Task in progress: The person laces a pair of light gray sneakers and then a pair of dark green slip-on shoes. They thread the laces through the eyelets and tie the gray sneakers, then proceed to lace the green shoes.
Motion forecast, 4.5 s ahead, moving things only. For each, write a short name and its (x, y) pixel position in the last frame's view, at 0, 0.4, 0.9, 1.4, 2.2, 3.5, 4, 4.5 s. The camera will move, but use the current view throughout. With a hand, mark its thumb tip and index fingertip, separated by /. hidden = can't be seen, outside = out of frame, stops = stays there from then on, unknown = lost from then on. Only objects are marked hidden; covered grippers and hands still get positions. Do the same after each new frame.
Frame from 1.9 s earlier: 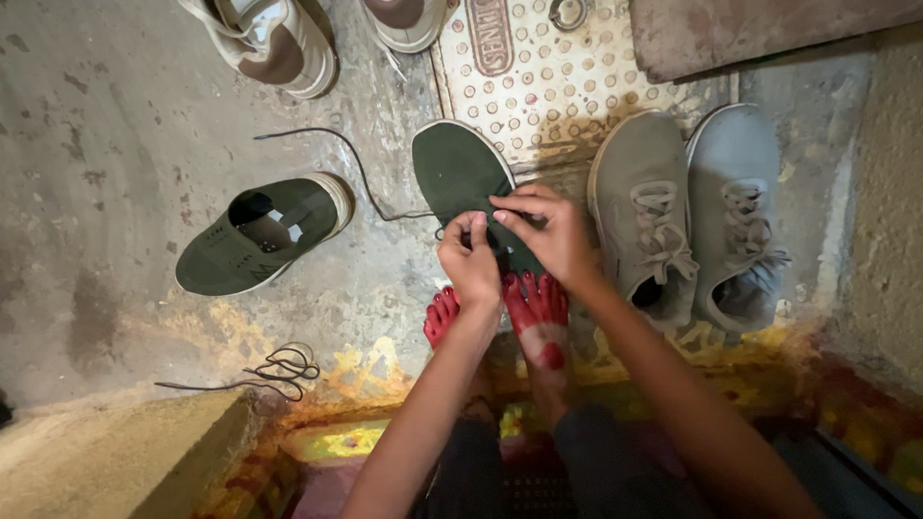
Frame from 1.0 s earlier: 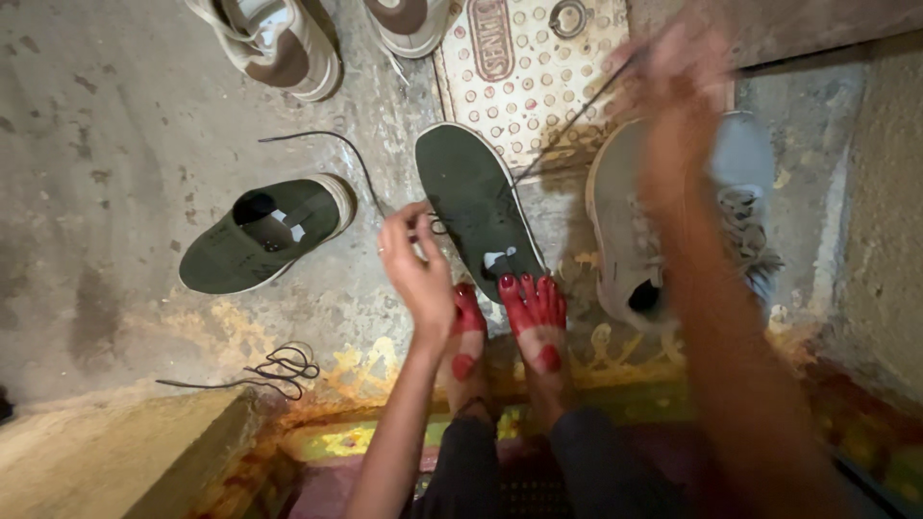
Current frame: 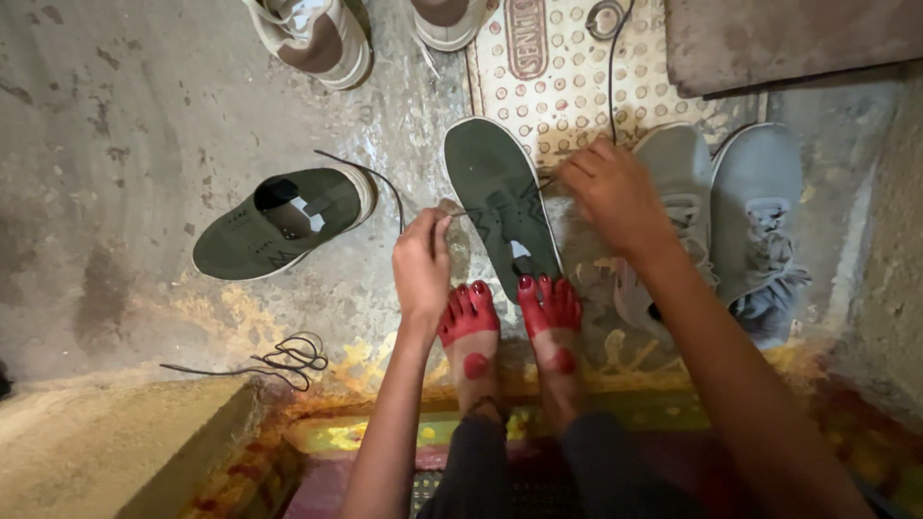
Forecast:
dark green shoe: (500, 205) (497, 202) (497, 203) (495, 203) (491, 203) (485, 200) (491, 203) (459, 178)
dark shoelace: (545, 182) (551, 176) (551, 176) (551, 176) (533, 187) (541, 178) (537, 167) (411, 160)
left hand: (443, 221)/(441, 220) (511, 261)/(472, 227) (485, 265)/(470, 239) (483, 265)/(469, 229) (471, 263)/(459, 215) (471, 242)/(463, 211) (501, 237)/(502, 252) (446, 213)/(440, 208)
right hand: (579, 193)/(563, 175) (521, 260)/(526, 220) (541, 245)/(534, 230) (529, 257)/(517, 237) (564, 201)/(539, 180) (525, 255)/(510, 217) (552, 133)/(547, 140) (854, 58)/(844, 29)

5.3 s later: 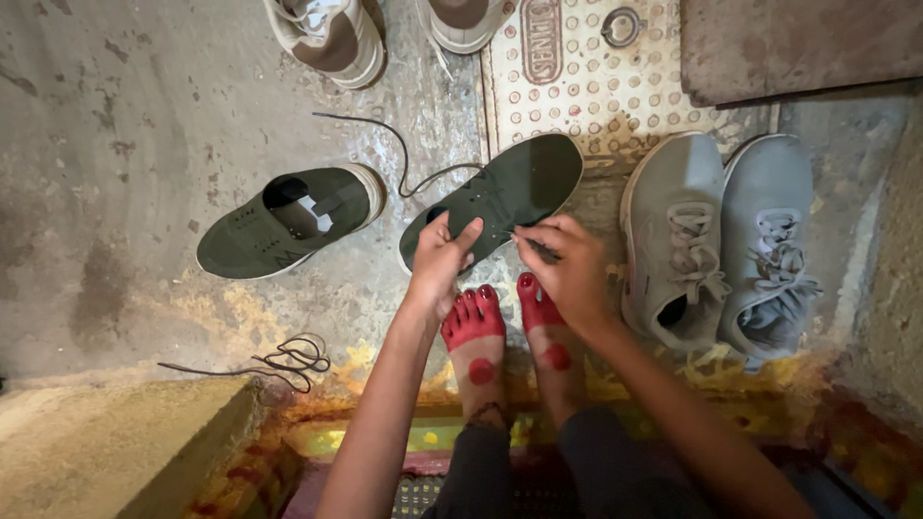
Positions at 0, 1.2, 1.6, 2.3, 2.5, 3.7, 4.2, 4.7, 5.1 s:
dark green shoe: (493, 199) (495, 196) (493, 196) (484, 194) (490, 194) (494, 189) (503, 186) (502, 185) (510, 180)
dark shoelace: (440, 173) (439, 174) (439, 181) (434, 179) (437, 174) (542, 220) (579, 188) (556, 226) (448, 160)
left hand: (479, 221)/(481, 215) (481, 219)/(478, 217) (487, 229)/(479, 221) (476, 220)/(472, 215) (478, 221)/(478, 215) (506, 224)/(488, 208) (492, 216)/(486, 208) (471, 196)/(480, 196) (477, 196)/(484, 196)
right hand: (518, 241)/(520, 227) (509, 236)/(513, 231) (503, 235)/(512, 230) (502, 210)/(504, 203) (535, 182)/(532, 175) (699, 136)/(697, 133) (681, 110)/(668, 88) (633, 212)/(627, 203) (532, 209)/(530, 206)

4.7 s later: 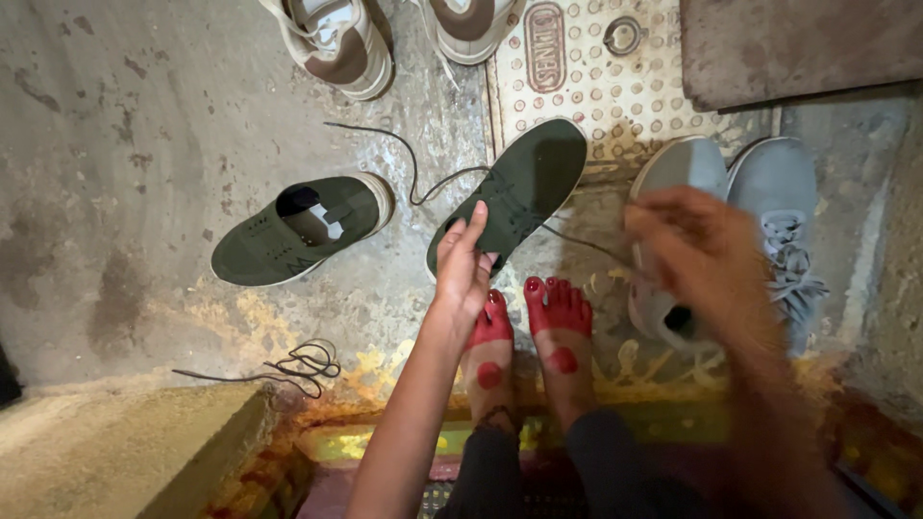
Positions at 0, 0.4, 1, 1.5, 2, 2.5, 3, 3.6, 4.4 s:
dark green shoe: (509, 196) (517, 190) (516, 192) (508, 197) (512, 196) (514, 197) (514, 197) (546, 200) (544, 195)
dark shoelace: (562, 236) (455, 174) (564, 235) (565, 229) (454, 184) (456, 187) (456, 185) (470, 198) (465, 199)
left hand: (478, 207)/(488, 207) (484, 207)/(491, 207) (485, 207)/(485, 203) (521, 220)/(497, 204) (518, 242)/(501, 218) (479, 217)/(496, 216) (488, 216)/(494, 223) (525, 233)/(530, 237) (498, 231)/(516, 238)
right hand: (638, 222)/(633, 212) (539, 220)/(537, 217) (653, 176)/(644, 169) (663, 196)/(669, 187) (514, 224)/(520, 221) (514, 229)/(522, 230) (512, 228)/(523, 216) (547, 229)/(554, 220) (624, 211)/(625, 210)

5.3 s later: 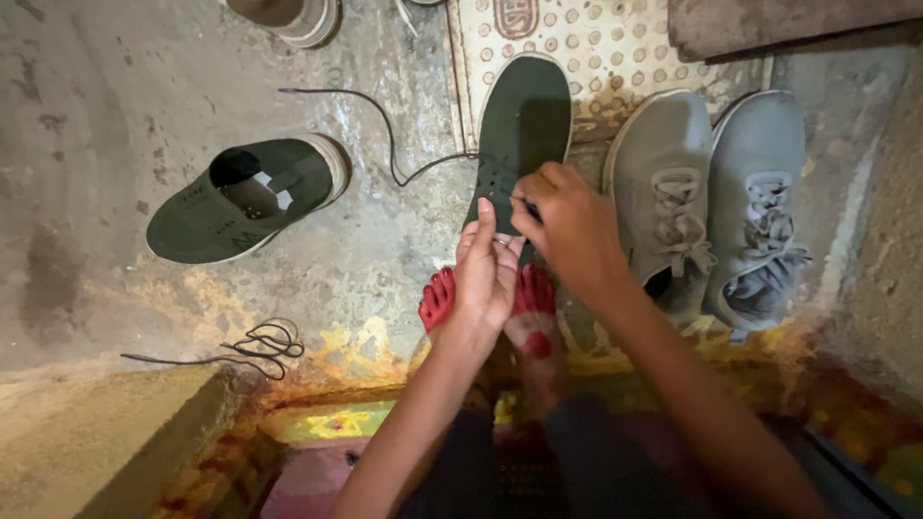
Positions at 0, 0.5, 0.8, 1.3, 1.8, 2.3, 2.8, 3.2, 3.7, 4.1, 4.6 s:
dark shoelace: (430, 164) (435, 166) (434, 165) (434, 168) (428, 163) (436, 213) (438, 216) (454, 182) (442, 196) (425, 185) (432, 203)
left hand: (480, 204)/(501, 208) (488, 224)/(508, 232) (486, 197)/(490, 177) (498, 179)/(493, 183) (147, 109)/(165, 107) (332, 198)/(341, 204) (382, 233)/(376, 228) (444, 172)/(429, 156) (409, 219)/(424, 231) (376, 214)/(393, 212) (507, 247)/(509, 227)
right hand: (515, 209)/(522, 197) (512, 196)/(517, 185) (515, 195)/(522, 188) (509, 195)/(518, 186) (522, 242)/(552, 201) (542, 226)/(541, 204) (547, 226)/(540, 204) (545, 232)/(539, 211) (514, 257)/(508, 234) (489, 286)/(475, 276) (510, 252)/(516, 233)

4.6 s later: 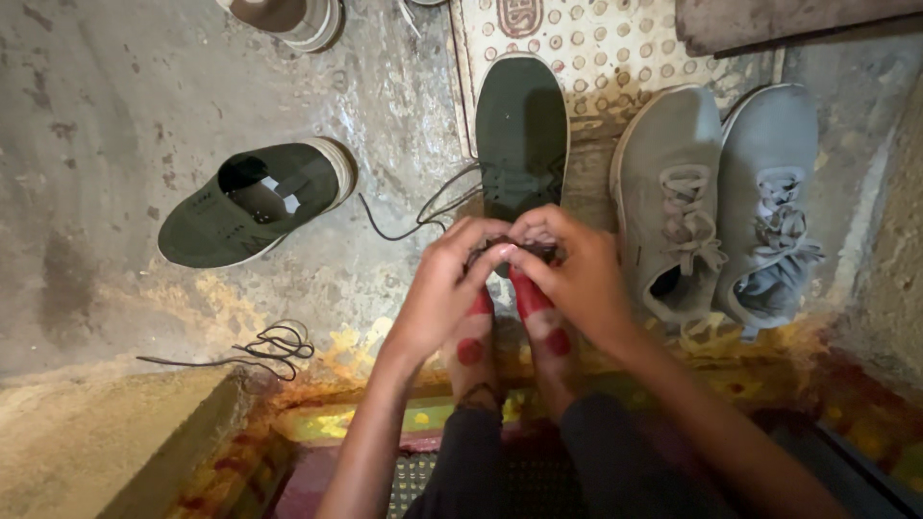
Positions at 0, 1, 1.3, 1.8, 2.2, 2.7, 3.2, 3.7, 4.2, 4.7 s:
dark shoelace: (433, 206) (452, 161) (463, 164) (466, 185) (463, 184) (443, 157) (449, 178) (462, 173) (451, 153) (455, 157)
left hand: (508, 249)/(510, 229) (474, 180)/(472, 174) (473, 173)/(469, 171) (484, 178)/(484, 174) (482, 182)/(478, 175) (475, 178)/(472, 172) (467, 172)/(464, 165) (481, 173)/(479, 165) (488, 176)/(486, 169) (491, 182)/(491, 175)
right hand: (512, 254)/(518, 235) (548, 213)/(550, 205) (527, 202)/(530, 189) (524, 192)/(527, 181) (511, 193)/(527, 192) (505, 194)/(513, 184) (533, 236)/(525, 236) (513, 189)/(516, 200) stops

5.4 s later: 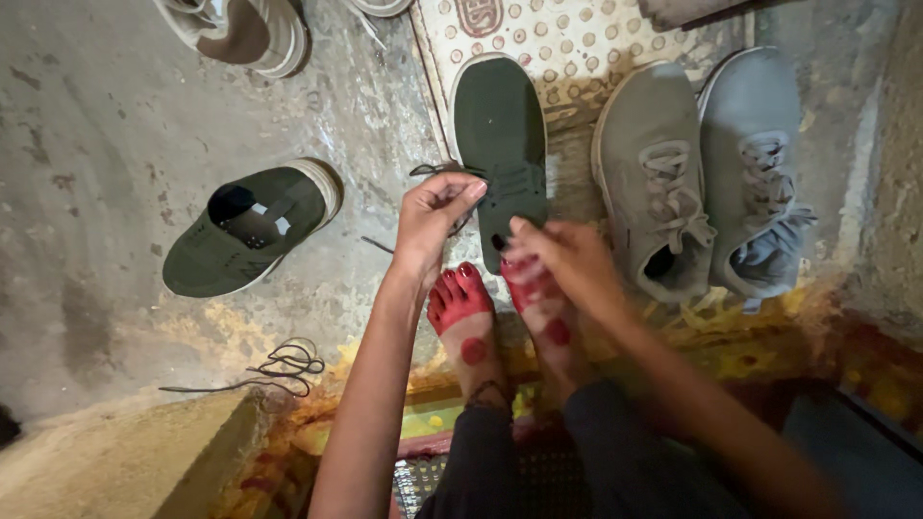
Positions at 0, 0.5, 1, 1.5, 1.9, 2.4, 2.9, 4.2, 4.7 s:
dark shoelace: (444, 169) (451, 174) (460, 173) (472, 171) (471, 182) (477, 184) (477, 181) (475, 183) (573, 168)
left hand: (480, 190)/(481, 185) (474, 188)/(478, 182) (473, 189)/(478, 184) (490, 189)/(496, 178) (480, 185)/(486, 191) (476, 183)/(483, 181) (472, 187)/(479, 180) (502, 204)/(490, 189) (484, 241)/(461, 227)
right hand: (518, 233)/(524, 244) (507, 189)/(510, 181) (508, 190)/(504, 172) (500, 179)/(500, 163) (517, 195)/(517, 175) (512, 193)/(502, 175) (513, 187)/(508, 171) (530, 199)/(516, 185) (511, 278)/(513, 264)

